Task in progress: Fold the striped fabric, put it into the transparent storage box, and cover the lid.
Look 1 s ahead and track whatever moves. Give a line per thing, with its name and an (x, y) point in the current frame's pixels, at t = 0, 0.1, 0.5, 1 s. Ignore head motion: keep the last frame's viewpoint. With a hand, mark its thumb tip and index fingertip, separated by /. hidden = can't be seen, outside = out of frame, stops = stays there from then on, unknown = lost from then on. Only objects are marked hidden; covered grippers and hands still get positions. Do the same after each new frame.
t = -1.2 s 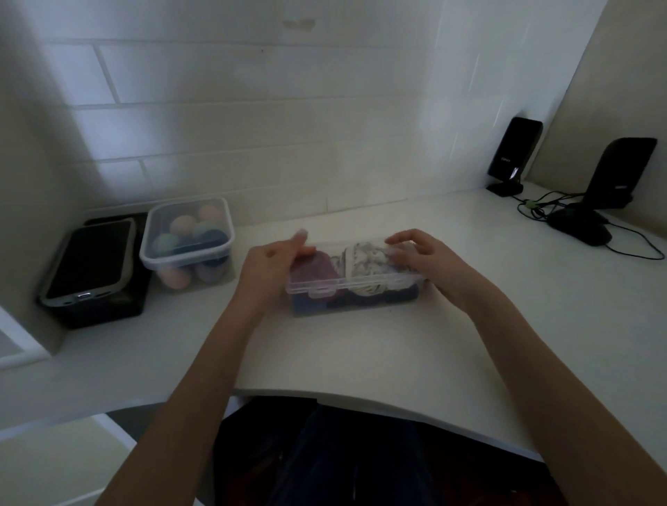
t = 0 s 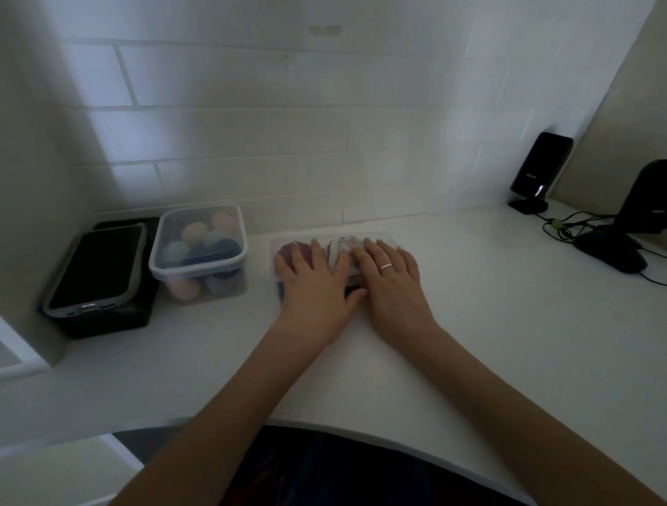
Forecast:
shallow transparent storage box with lid: (338, 266) (325, 256) (300, 227) (298, 226)
left hand: (361, 282)/(344, 238) (349, 269)/(330, 230) (302, 242)/(298, 206) (305, 247)/(295, 203)
right hand: (364, 286)/(360, 256) (351, 275)/(346, 242) (318, 243)/(315, 222) (316, 236)/(313, 211)

